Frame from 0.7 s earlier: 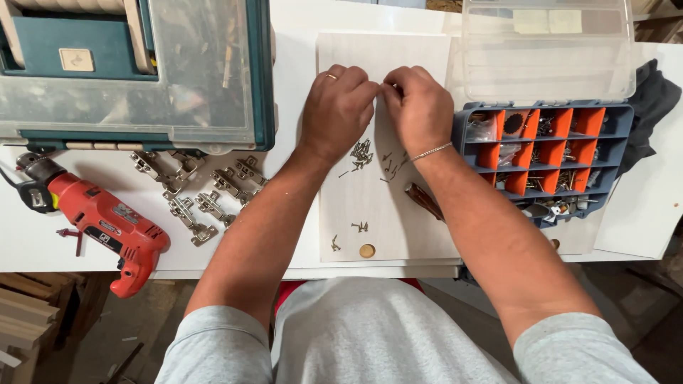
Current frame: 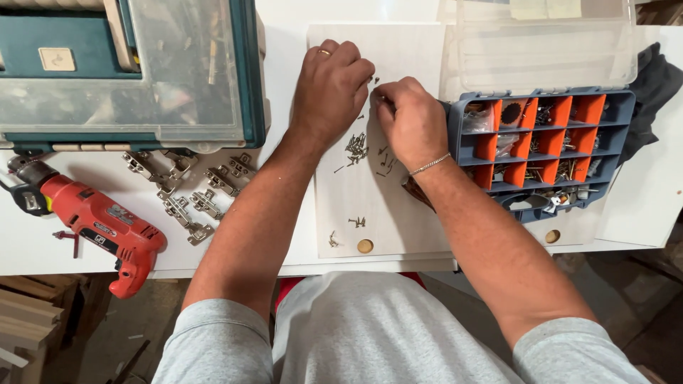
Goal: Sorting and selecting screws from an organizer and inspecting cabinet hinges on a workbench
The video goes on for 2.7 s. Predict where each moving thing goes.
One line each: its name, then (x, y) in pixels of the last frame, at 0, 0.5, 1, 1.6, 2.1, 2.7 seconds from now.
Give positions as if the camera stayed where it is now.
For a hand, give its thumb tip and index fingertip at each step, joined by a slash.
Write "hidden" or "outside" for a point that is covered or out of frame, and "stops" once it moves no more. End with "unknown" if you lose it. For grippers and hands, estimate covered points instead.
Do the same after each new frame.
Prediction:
short metal screw: (361, 116) (360, 116) (359, 94) (358, 65) stops
left hand: (356, 75)/(365, 77) (344, 97)/(352, 107) (329, 105)/(341, 104) (352, 64)/(357, 67) (346, 84)/(349, 67) (345, 139)/(351, 129)
right hand: (385, 106)/(378, 98) (382, 118)/(372, 117) (362, 140)/(361, 134) (381, 140)/(361, 132) (374, 139)/(372, 137) (398, 120)/(391, 111)

